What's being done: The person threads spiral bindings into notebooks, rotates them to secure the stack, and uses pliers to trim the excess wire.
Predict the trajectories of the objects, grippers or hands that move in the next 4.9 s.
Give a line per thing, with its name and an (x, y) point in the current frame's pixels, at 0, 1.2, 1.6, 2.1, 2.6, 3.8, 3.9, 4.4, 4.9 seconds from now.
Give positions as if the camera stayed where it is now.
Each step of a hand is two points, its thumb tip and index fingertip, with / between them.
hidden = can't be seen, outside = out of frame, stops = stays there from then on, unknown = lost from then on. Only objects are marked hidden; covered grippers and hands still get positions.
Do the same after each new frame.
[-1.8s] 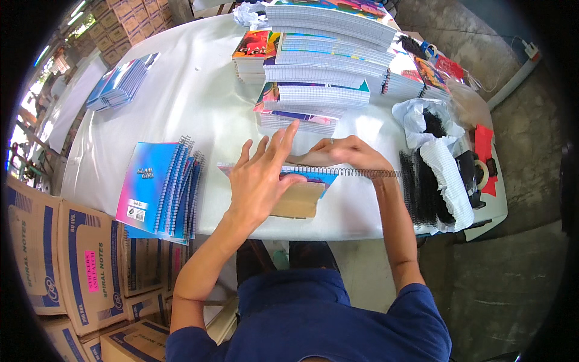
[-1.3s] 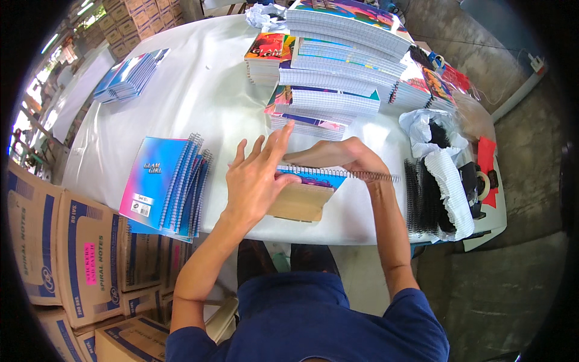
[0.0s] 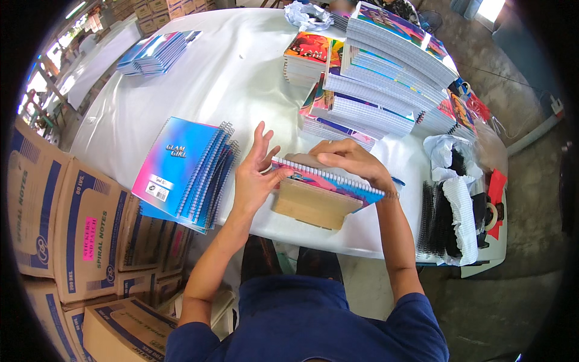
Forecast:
blue and pink Glam Girl notebook: (326, 184) (309, 167) (307, 166) (304, 164) (297, 162) (168, 161) (169, 162) (179, 168) (185, 168)
black spiral binding coil: (327, 176) (343, 181) (341, 177) (340, 175) (332, 173) (147, 145) (145, 146) (146, 158) (150, 162)
brown rubber pad: (317, 164) (403, 166) stops
blue-handled cutting pliers: (397, 181) (381, 177) (380, 180) (344, 220) (335, 229) (292, 173) stops
stack of blue and pink spiral notebooks: (185, 175) (185, 175) (185, 175) (185, 175) (185, 175) (185, 175) (185, 175) (198, 184) (192, 186)
left hand: (293, 172)/(259, 124) (325, 213)/(335, 179) (326, 208)/(335, 175) (319, 205)/(332, 174) (305, 195)/(324, 164) (142, 165)/(138, 149) (131, 170)/(121, 155) (159, 204)/(130, 192) (148, 148)/(167, 156)
right hand: (326, 152)/(314, 156) (381, 189)/(384, 172) (377, 190)/(376, 175) (340, 233)/(339, 211) (334, 221)/(322, 224) (187, 168)/(182, 162) (188, 120)/(190, 118) (177, 131)/(189, 126) (197, 182)/(193, 167)

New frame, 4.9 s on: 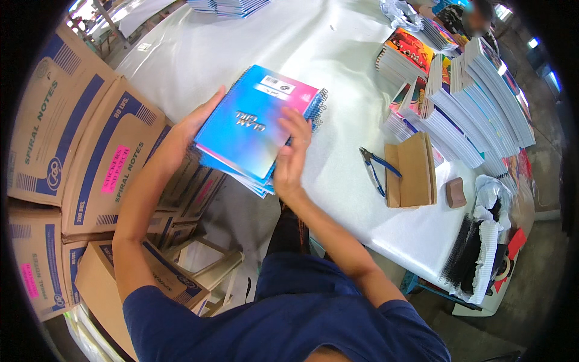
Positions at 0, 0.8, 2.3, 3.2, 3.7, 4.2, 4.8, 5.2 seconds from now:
blue and pink Glam Girl notebook: (256, 120) (250, 121) (255, 130) (262, 133) (263, 134) (244, 123) (239, 127) (250, 132)
black spiral binding coil: (222, 102) (216, 97) (228, 100) (251, 96) (245, 97) (236, 88) (237, 85) (247, 84)
blue-handled cutting pliers: (375, 167) (375, 167) (375, 167) (375, 167) (375, 167) (373, 173) (370, 181) (347, 175)
stack of blue and pink spiral notebooks: (261, 142) (263, 140) (266, 144) (276, 153) (274, 150) (268, 150) (265, 149) (276, 153)
left hand: (216, 87)/(233, 101) (159, 135)/(146, 133) (243, 93)/(247, 105) (191, 161)/(202, 144) (182, 155)/(173, 143) (315, 157)/(319, 123) (318, 155)/(324, 124) (332, 142)/(361, 136)
right hand: (283, 142)/(277, 123) (259, 63)/(278, 88) (305, 143)/(321, 136) (328, 101)/(303, 122) (334, 108)/(332, 101) (360, 166)/(360, 157) (352, 185)/(338, 176) (341, 164)/(304, 178)

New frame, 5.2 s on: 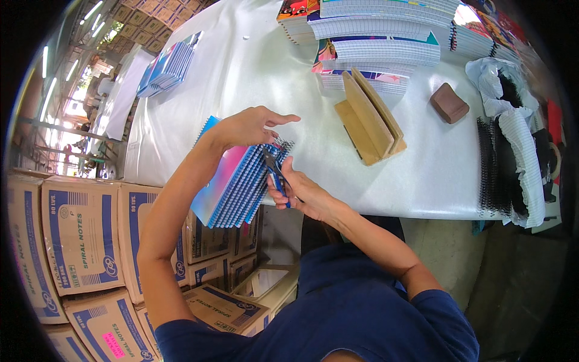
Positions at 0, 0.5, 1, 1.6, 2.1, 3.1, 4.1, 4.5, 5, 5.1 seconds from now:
blue and pink Glam Girl notebook: (217, 172) (217, 172) (216, 172) (215, 172) (212, 171) (206, 161) stops
black spiral binding coil: (199, 138) (198, 139) (197, 140) (194, 143) (192, 145) (190, 150) stops
blue-handled cutting pliers: (274, 169) (269, 165) (272, 165) (277, 172) (281, 174) (286, 183) (288, 177) (289, 178) stops
left hand: (273, 143)/(299, 118) (272, 139)/(298, 114) (272, 140)/(298, 117) (274, 140)/(298, 119) (276, 144)/(302, 123) (278, 147)/(304, 130) (276, 145)/(302, 133) (280, 145)/(301, 134) (283, 147)/(294, 140) (283, 147)/(294, 140)
right hand: (285, 157)/(265, 186) (282, 147)/(266, 187) (283, 151)/(270, 185) (286, 153)/(267, 187) (288, 157)/(269, 187) (291, 162)/(273, 192) (294, 154)/(280, 186) stops

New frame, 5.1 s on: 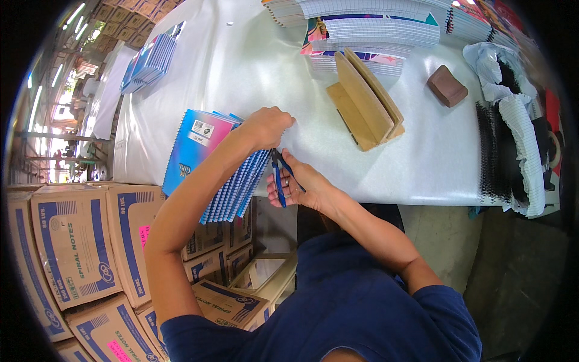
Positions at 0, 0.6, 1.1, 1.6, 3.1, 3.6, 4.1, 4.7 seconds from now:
blue and pink Glam Girl notebook: (192, 157) (193, 157) (195, 159) (195, 159) (195, 159) (190, 162) (192, 161) (195, 132)
black spiral binding coil: (175, 147) (173, 148) (172, 149) (172, 149) (172, 149) (169, 153) (170, 151) (178, 116)
blue-handled cutting pliers: (280, 172) (288, 165) (291, 156) (435, 133) (434, 140) (434, 140) (434, 140) (413, 170)
stack of blue and pink spiral notebooks: (226, 173) (226, 170) (217, 165) (217, 165) (217, 165) (214, 166) (216, 165) (213, 144)
bunch of black wire offcuts: hidden hidden (298, 115) (319, 124) (311, 122) (522, 44) (510, 55) hidden
left hand: (273, 135)/(284, 126) (274, 129)/(288, 117) (274, 132)/(299, 113) (306, 133)/(320, 104) (195, 228)/(175, 218) (230, 214)/(216, 209) (246, 202)/(223, 197) (223, 189)/(194, 190)
right hand: (284, 148)/(270, 180) (290, 141)/(275, 174) (295, 140)/(290, 170) (430, 136)/(447, 124) (302, 138)/(308, 128) (506, 37)/(509, 40) (501, 51)/(502, 53) (437, 177)/(430, 154)

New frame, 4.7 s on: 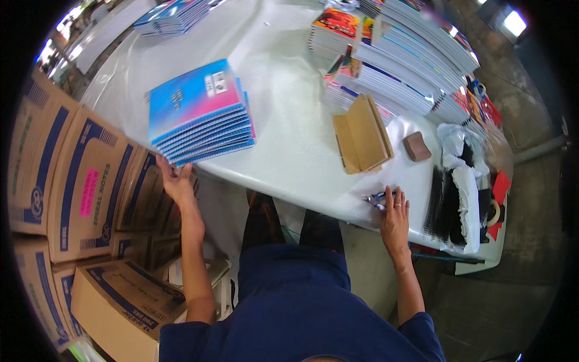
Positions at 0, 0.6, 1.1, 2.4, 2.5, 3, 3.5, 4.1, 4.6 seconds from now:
blue-handled cutting pliers: (377, 199) (316, 168) (245, 91) (251, 101) (251, 104) (254, 99) (254, 102) (252, 108) (246, 121)
left hand: (192, 164)/(161, 153) (211, 120)/(201, 98) (230, 112)/(225, 96) (232, 122)/(227, 93) (232, 124)/(228, 92) (232, 126)/(229, 92) (231, 129)/(229, 91) (235, 134)/(230, 92) (235, 135)/(232, 97)
right hand: (391, 212)/(391, 192) (329, 180)/(320, 154) (266, 88)/(241, 95) (277, 103)/(259, 97) (274, 100)/(250, 100) (275, 104)/(247, 104) (272, 107)/(249, 107) (272, 109)/(250, 109) (268, 120)/(254, 108)

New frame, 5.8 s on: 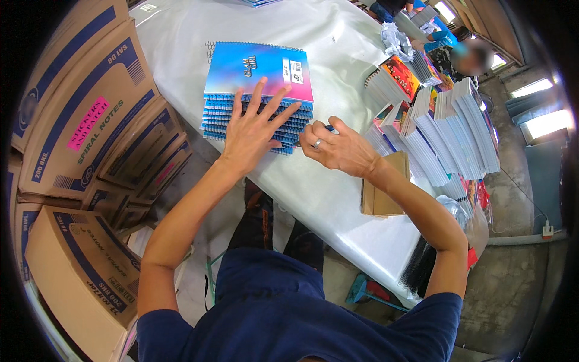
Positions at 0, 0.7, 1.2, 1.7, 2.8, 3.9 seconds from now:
blue-handled cutting pliers: (317, 135) (312, 133) (306, 142) (299, 146) (307, 143) (307, 142)
right hand: (322, 147)/(308, 138) (323, 141)/(308, 133) (320, 145)/(309, 137) (316, 151)/(311, 144) (318, 153)/(305, 146) (312, 153)/(300, 149)

